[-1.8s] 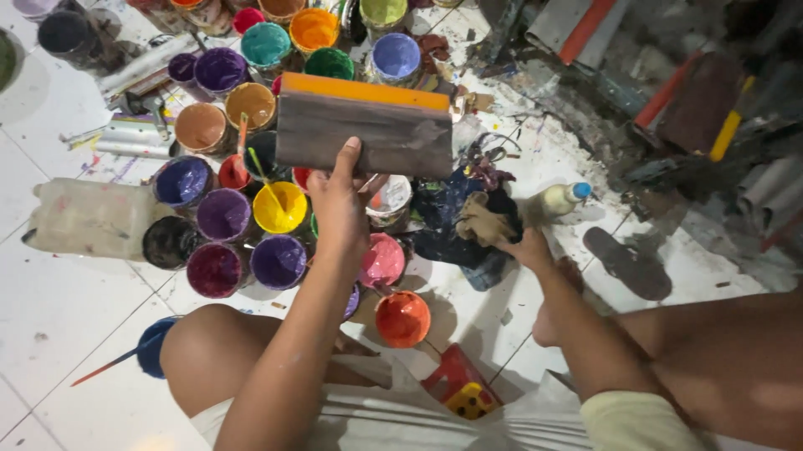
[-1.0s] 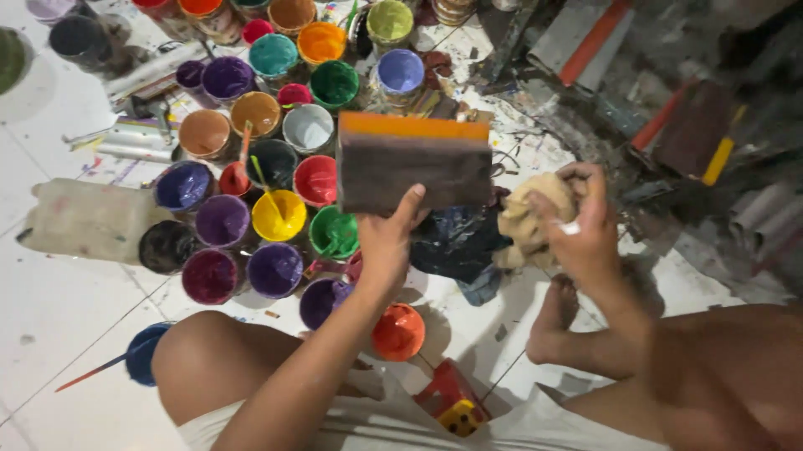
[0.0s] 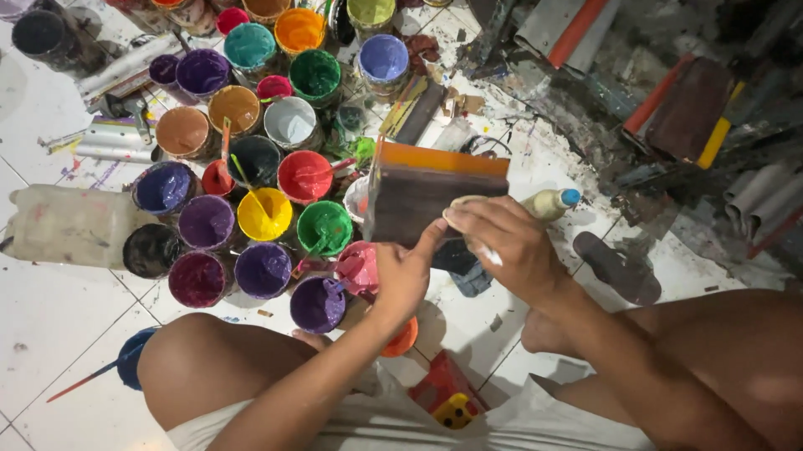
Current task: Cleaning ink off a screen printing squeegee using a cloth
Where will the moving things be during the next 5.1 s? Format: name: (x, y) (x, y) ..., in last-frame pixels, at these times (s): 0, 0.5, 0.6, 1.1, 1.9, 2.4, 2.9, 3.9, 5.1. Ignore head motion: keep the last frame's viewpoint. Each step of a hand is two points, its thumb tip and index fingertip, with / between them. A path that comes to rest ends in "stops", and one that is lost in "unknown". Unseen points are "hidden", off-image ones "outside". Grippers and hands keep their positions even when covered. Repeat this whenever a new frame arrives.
dark squeegee with yellow-orange blade: (438, 194) (448, 202) (443, 197) (439, 200) (451, 216) (459, 204) (448, 190) (469, 192) (422, 209)
tan cloth rag: (464, 205) (517, 200) (519, 200) (508, 214) (514, 224) (472, 219) (572, 195) (531, 232) (476, 196)
left hand: (441, 225)/(427, 214) (455, 232)/(441, 215) (457, 233)/(443, 217) (445, 233)/(422, 217) (455, 254)/(453, 240) (438, 235)/(438, 206) (438, 216)/(456, 190) (424, 204)/(400, 137) (426, 189)/(418, 183)
right hand: (459, 225)/(442, 217) (505, 196)/(500, 175) (514, 193)/(511, 176) (508, 201)/(511, 189) (510, 208)/(522, 183) (465, 239)/(446, 232) (584, 163)/(587, 139) (502, 208)/(511, 208) (473, 229)/(455, 220)

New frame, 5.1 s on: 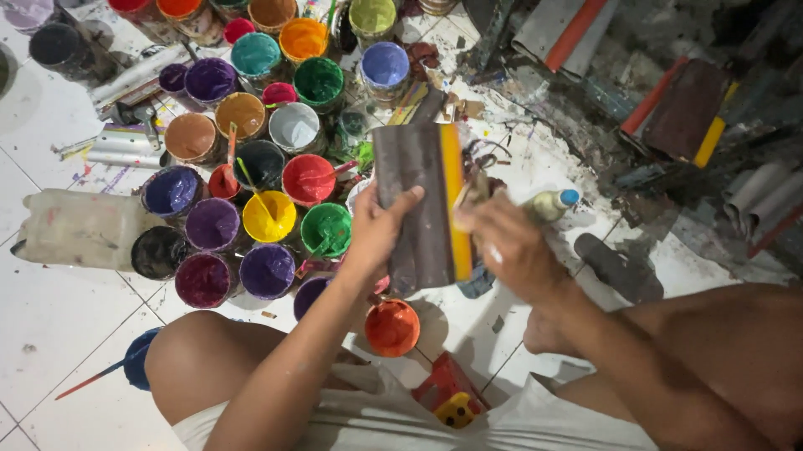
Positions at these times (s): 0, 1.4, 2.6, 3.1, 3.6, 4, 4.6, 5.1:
dark squeegee with yellow-orange blade: (422, 205) (460, 239) (379, 168) (401, 172) (425, 183) (435, 188) (463, 201) (404, 141)
tan cloth rag: (474, 193) (525, 173) (499, 241) (510, 202) (520, 161) (508, 166) (537, 158) (566, 155)
left hand: (425, 185)/(417, 180) (459, 240)/(452, 225) (362, 165)/(354, 172) (385, 164)/(375, 169) (411, 183)/(394, 181) (422, 197)/(398, 194) (427, 201)/(418, 200) (365, 155)/(356, 164)
right hand: (472, 225)/(454, 217) (526, 173)/(524, 158) (495, 220)/(492, 204) (520, 200)/(552, 170) (554, 172)/(531, 154) (508, 190)/(504, 173) (537, 177)/(525, 164) (646, 120)/(580, 106)

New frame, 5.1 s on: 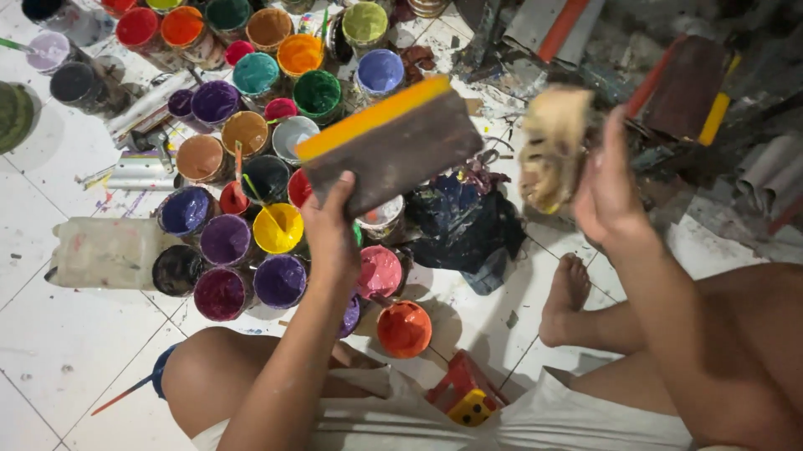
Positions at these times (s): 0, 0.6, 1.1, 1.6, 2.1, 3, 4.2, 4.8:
dark squeegee with yellow-orange blade: (390, 148) (370, 145) (361, 143) (384, 150) (416, 175) (410, 174) (378, 159) (380, 162)
tan cloth rag: (553, 148) (491, 207) (484, 224) (500, 197) (462, 206) (479, 204) (499, 202) (493, 198)
left hand: (353, 164)/(346, 174) (336, 159)/(329, 167) (324, 157)/(316, 165) (352, 171)/(348, 179) (380, 202)/(381, 212) (377, 210)/(379, 215) (350, 183)/(351, 188) (350, 185)/(351, 188)
right hand: (627, 106)/(564, 98) (512, 210)/(496, 177) (504, 202)/(492, 184) (532, 147)/(506, 153) (478, 189)/(475, 179) (500, 167)/(496, 146) (512, 223)/(520, 155) (513, 192)/(513, 138)

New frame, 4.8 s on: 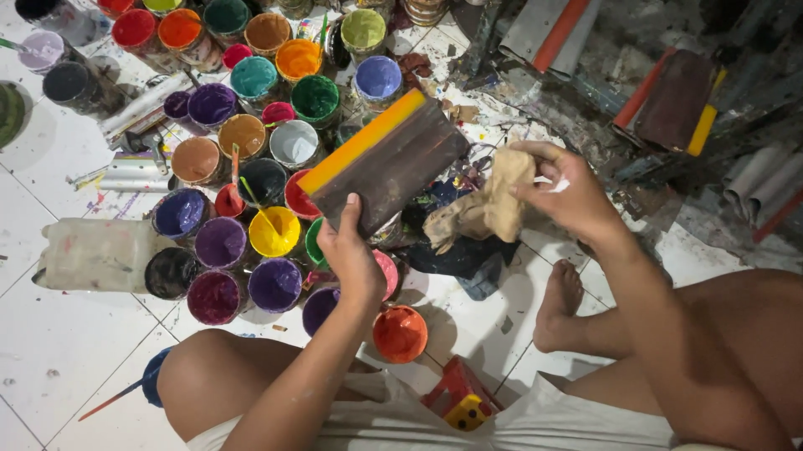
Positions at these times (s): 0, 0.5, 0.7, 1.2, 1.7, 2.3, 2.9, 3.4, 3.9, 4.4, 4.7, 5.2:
dark squeegee with yellow-orange blade: (383, 165) (402, 167) (413, 175) (418, 179) (420, 190) (422, 186) (430, 186) (432, 191) (443, 187) (461, 188) (467, 191) (422, 176)
tan cloth rag: (492, 203) (488, 198) (506, 200) (497, 204) (461, 211) (479, 207) (425, 233) (456, 197) (484, 219) (515, 196) (517, 196) (520, 191)
left hand: (352, 188)/(353, 191) (369, 196)/(368, 204) (377, 201)/(376, 211) (384, 207)/(382, 214) (391, 216)/(389, 220) (390, 224)/(389, 226) (396, 210)/(399, 215) (406, 217)/(409, 219) (413, 220)/(414, 222) (432, 238)/(427, 225) (442, 237)/(436, 223) (380, 200)/(383, 202)
right hand: (512, 197)/(512, 144) (522, 163)/(512, 156) (541, 150)/(533, 161) (515, 171)/(519, 161) (470, 209)/(473, 190) (486, 182)/(483, 172) (418, 242)/(407, 242) (452, 198)/(450, 202) (508, 146)/(504, 139) (526, 140)/(528, 131) (526, 137)/(528, 131) (552, 135)/(555, 113)

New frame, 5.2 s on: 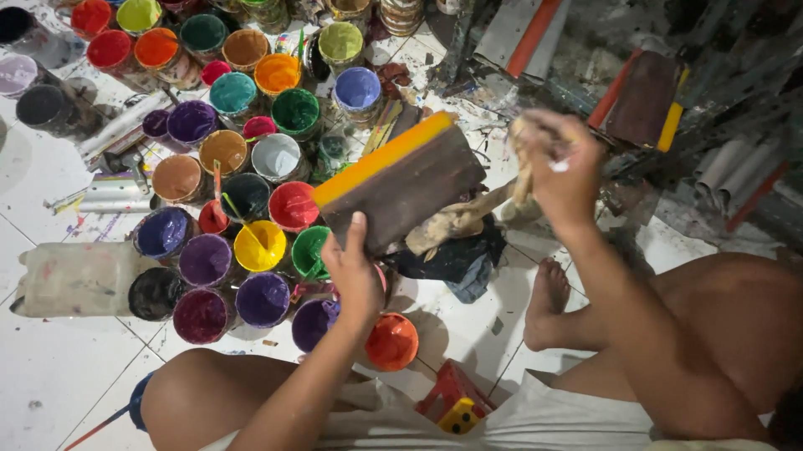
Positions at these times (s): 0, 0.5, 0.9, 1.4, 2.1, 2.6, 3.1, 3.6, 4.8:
dark squeegee with yellow-orange blade: (399, 184) (388, 176) (386, 168) (387, 178) (401, 175) (435, 204) (454, 216) (440, 222) (431, 204)
tan cloth rag: (496, 194) (506, 188) (496, 183) (452, 199) (497, 188) (444, 203) (413, 232) (422, 224) (483, 171)
left hand: (359, 209)/(362, 212) (344, 202)/(349, 204) (338, 195)/(345, 202) (343, 198)/(352, 205) (373, 188)/(369, 199) (429, 221)/(416, 219) (434, 248)/(430, 239) (434, 252)/(428, 243) (419, 245)/(417, 216)
right hand: (522, 139)/(523, 117) (535, 139)/(517, 140) (510, 158)/(525, 133) (478, 180)/(469, 168) (508, 162)/(521, 153) (455, 204)/(450, 191) (427, 238)/(421, 226) (437, 219)/(430, 214) (495, 166)/(491, 162)

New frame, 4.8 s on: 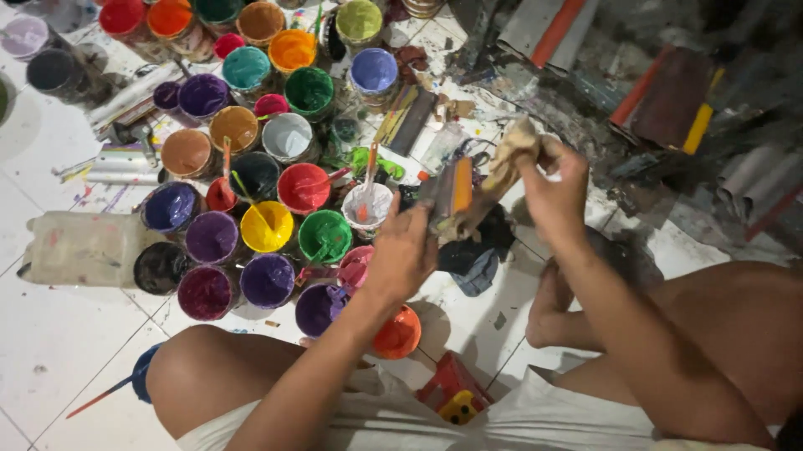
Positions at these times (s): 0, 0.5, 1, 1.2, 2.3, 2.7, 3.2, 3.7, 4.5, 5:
dark squeegee with yellow-orange blade: (447, 194) (453, 180) (468, 201) (467, 206) (454, 201) (452, 201) (412, 183) (431, 200) (436, 207) (443, 208)
tan cloth rag: (504, 163) (511, 190) (497, 201) (501, 183) (507, 170) (517, 163) (515, 166) (501, 170) (489, 186) (458, 187)
left hand: (432, 236)/(432, 206) (422, 234)/(434, 221) (444, 248)/(445, 249) (450, 249)/(450, 251) (443, 222)/(427, 200) (443, 224)/(433, 204) (403, 202)/(390, 189) (420, 211)/(408, 200) (433, 221)/(421, 211) (437, 223)/(426, 199)
right hand: (517, 159)/(514, 155) (504, 190)/(512, 173) (496, 215)/(490, 196) (510, 203)/(506, 181) (492, 181)/(503, 160) (523, 160)/(517, 149) (517, 162)/(535, 170) (504, 176)/(504, 156) (489, 189)/(489, 166) (471, 213)/(453, 206)

